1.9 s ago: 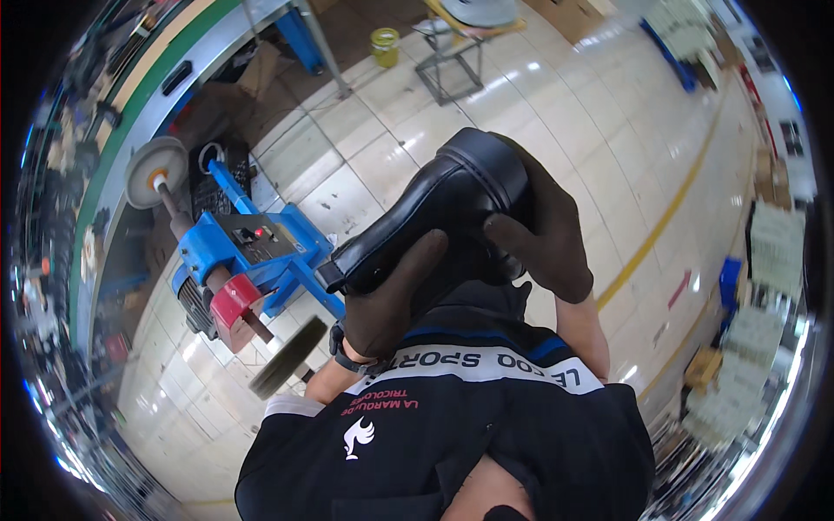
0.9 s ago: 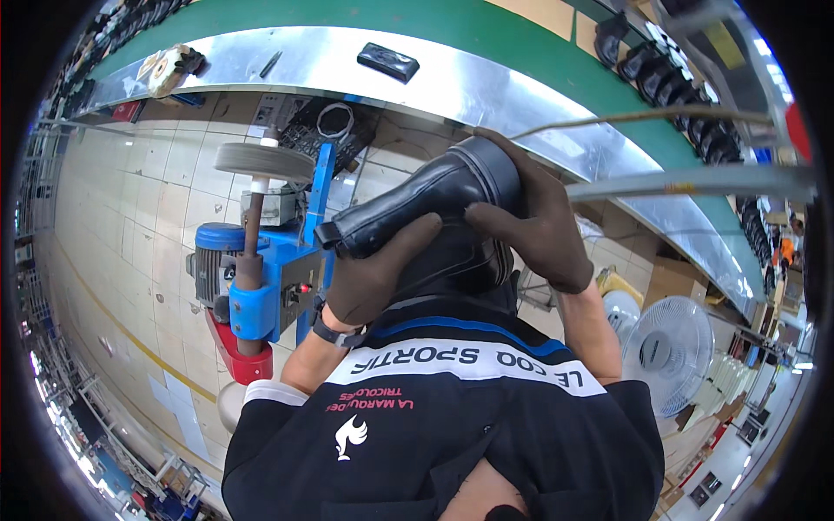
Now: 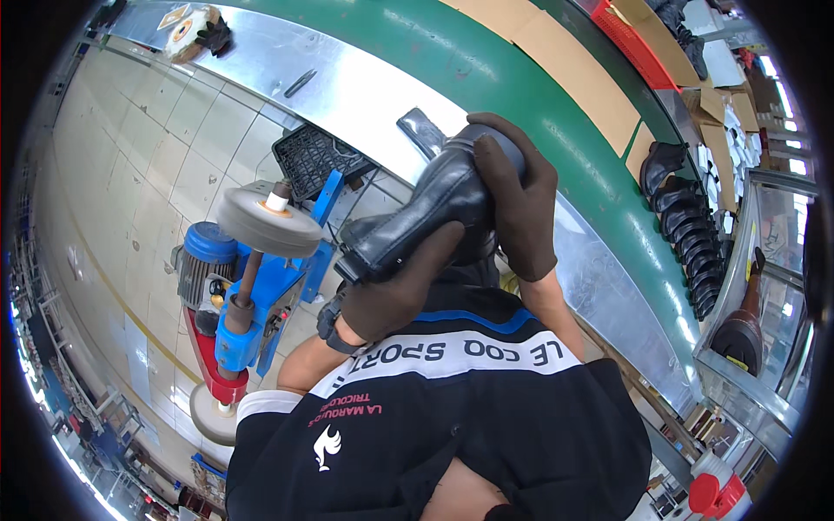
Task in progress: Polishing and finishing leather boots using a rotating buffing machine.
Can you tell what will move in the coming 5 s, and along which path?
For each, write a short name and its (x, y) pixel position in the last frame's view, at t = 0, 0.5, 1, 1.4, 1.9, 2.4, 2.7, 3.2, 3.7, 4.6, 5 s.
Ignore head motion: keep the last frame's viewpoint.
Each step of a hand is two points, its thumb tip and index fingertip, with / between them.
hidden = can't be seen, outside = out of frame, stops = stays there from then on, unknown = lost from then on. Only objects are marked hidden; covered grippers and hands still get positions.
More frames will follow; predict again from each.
black leather ankle boot: (430, 208) (324, 252) (335, 276) (326, 275) (323, 267) (354, 253) (448, 168) (625, 133) (653, 147) stops
black leather ankle boot: hidden hidden hidden hidden hidden hidden outside outside outside (395, 98) (439, 248)
left hand: (447, 247)/(460, 223) (338, 248)/(348, 233) (331, 269)/(340, 261) (328, 272)/(334, 261) (334, 306)/(339, 288) (385, 285)/(387, 263) (410, 212)/(415, 185) (506, 200)/(520, 182) (411, 197)/(408, 192) (390, 171)/(323, 150) (312, 277)/(335, 269)
right hand: (462, 172)/(479, 119) (446, 274)/(420, 191) (401, 276)/(395, 267) (384, 273)/(378, 256) (453, 319)/(439, 231) (417, 214)/(446, 165) (435, 245)/(503, 176) (604, 137)/(614, 143) (565, 103)/(582, 98) (418, 13)/(421, 9) (449, 263)/(446, 229)

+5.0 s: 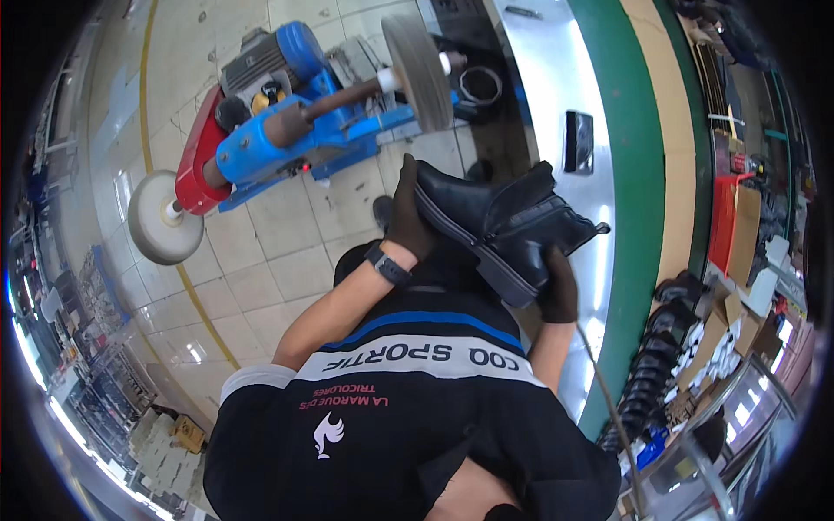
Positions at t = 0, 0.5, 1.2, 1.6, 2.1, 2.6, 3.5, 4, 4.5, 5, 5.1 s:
black leather ankle boot: (502, 228) (480, 217) (462, 229) (432, 198) (492, 214) (427, 185) (452, 199) (452, 204) (442, 208) (431, 200) (432, 196)
left hand: (410, 157)/(438, 169) (405, 135)/(444, 135) (404, 146)/(439, 145) (431, 159)/(457, 160) (420, 154)/(438, 150) (369, 119)/(366, 127) (458, 302)/(470, 290) (417, 141)/(437, 146) (400, 147)/(417, 154) (376, 152)/(398, 155) (378, 152)/(401, 157)
right hand: (542, 246)/(546, 219) (474, 263)/(473, 241) (466, 266)/(480, 198) (447, 199)/(435, 152) (496, 225)/(498, 204) (477, 170)/(448, 178) (467, 202)/(445, 203) (459, 176)/(440, 179) (449, 192)/(431, 195) (434, 182)/(437, 181) (423, 221)/(464, 179)

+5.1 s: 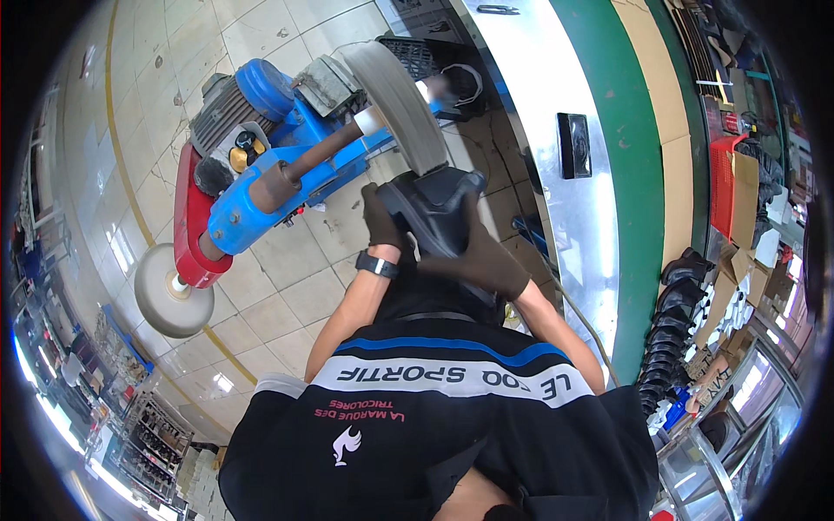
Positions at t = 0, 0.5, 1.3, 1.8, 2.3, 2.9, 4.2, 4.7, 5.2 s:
black leather ankle boot: (433, 215) (450, 228) (450, 202) (453, 200) (434, 192) (489, 278) (715, 256) (697, 193) (683, 210)
left hand: (370, 182)/(395, 182) (425, 191)/(438, 179) (421, 190)/(428, 182) (413, 188)/(422, 182) (400, 183)/(410, 171) (438, 276)/(451, 263) (591, 174)/(591, 147) (601, 100)/(623, 120) (530, 146)/(526, 158)
right hand: (430, 256)/(464, 199) (480, 276)/(477, 207) (485, 216)/(486, 184) (486, 218)/(484, 184) (458, 176)/(446, 174) (531, 325)/(541, 254) (626, 287)/(657, 264) (649, 231)/(645, 217) (657, 234)/(654, 227)

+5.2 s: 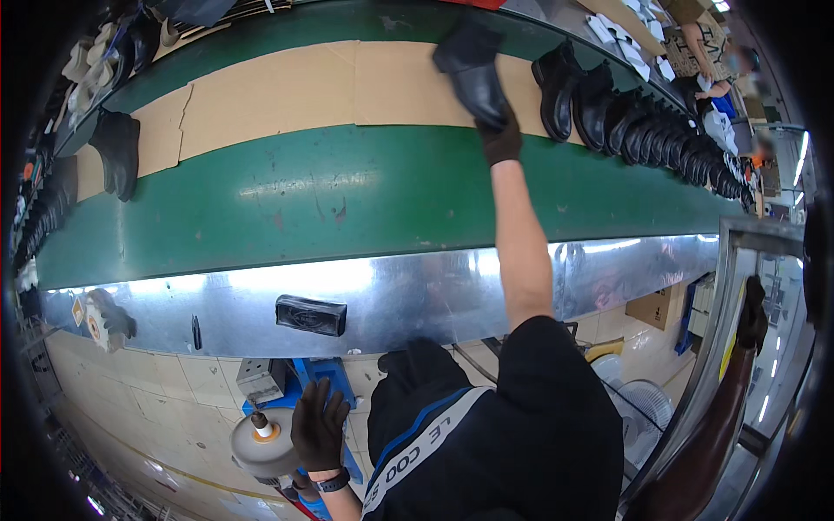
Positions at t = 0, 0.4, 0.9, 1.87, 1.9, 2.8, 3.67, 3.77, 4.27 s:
black leather ankle boot: (472, 68) (550, 94) stops
black polishing wax bar: (310, 315) (310, 315) (299, 318) (325, 399) (325, 406) (324, 415) (347, 291) (346, 290) (338, 301)
left hand: (294, 406)/(312, 384) (332, 405)/(344, 388) (365, 422)/(365, 405) (378, 414)/(380, 404) (378, 412)/(381, 401) (396, 413)/(397, 404) (316, 351)/(313, 338) (322, 353)/(316, 343) (328, 358)/(319, 349)
right hand: (505, 105)/(498, 101) (498, 149)/(514, 138) (313, 307)/(307, 288) (352, 385)/(328, 359) (353, 393)/(328, 368) (350, 400)/(337, 375) (371, 279)/(371, 252) (369, 279)/(370, 251) (361, 287)/(362, 255)

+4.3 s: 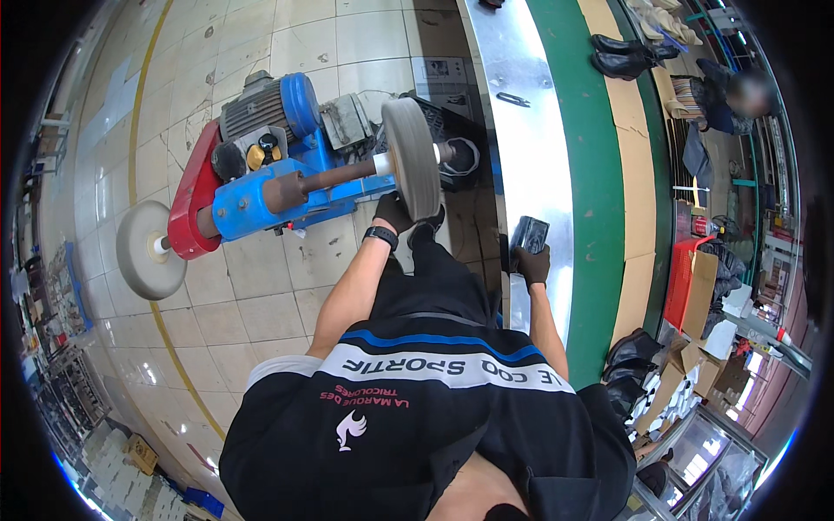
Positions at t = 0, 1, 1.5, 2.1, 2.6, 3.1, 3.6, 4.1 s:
left hand: (420, 211)/(417, 198) (414, 195)/(426, 188) (407, 193)/(429, 180) (308, 271)/(316, 271) (332, 301)/(337, 301) (324, 294)/(329, 294) (317, 301)/(321, 302) (302, 293)/(304, 293)
right hand: (517, 249)/(535, 246) (513, 248)/(532, 245) (517, 250)/(539, 245) (406, 209)/(411, 195) (408, 206)/(411, 200) (399, 209)/(409, 198) (384, 214)/(396, 202) (537, 138)/(532, 147)

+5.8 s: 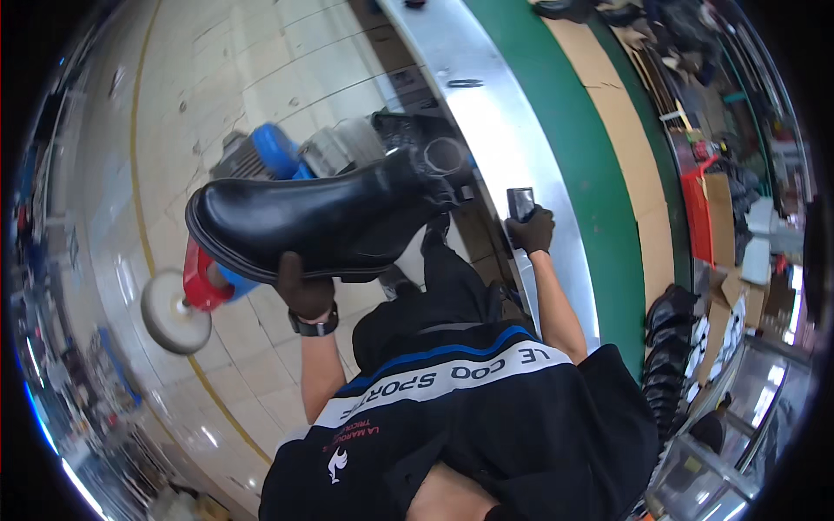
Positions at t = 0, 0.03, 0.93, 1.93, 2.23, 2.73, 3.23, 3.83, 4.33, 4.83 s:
black leather ankle boot: (332, 221) (315, 235) (299, 331) (332, 307) (354, 286) (441, 261) (466, 269) (458, 289) (420, 285) (430, 263)
black polishing wax bar: (521, 207) (520, 207) (416, 234) (442, 224) (524, 180) (518, 189) stops
left hand: (291, 254)/(287, 228) (276, 267)/(274, 241) (236, 353)/(243, 317) (258, 333)/(267, 301) (259, 320)/(275, 270) (320, 273)/(347, 243) (369, 226)/(412, 217) (374, 233)/(422, 229) (391, 227)/(420, 222) (354, 245)/(362, 241)
right hand: (511, 218)/(535, 210) (512, 218)/(535, 211) (412, 257)/(423, 226) (438, 238)/(449, 208) (515, 187)/(529, 176) (468, 326)/(461, 280) (460, 309)/(456, 290) (463, 307)/(460, 271) (436, 286)/(414, 249) (447, 244)/(430, 249)

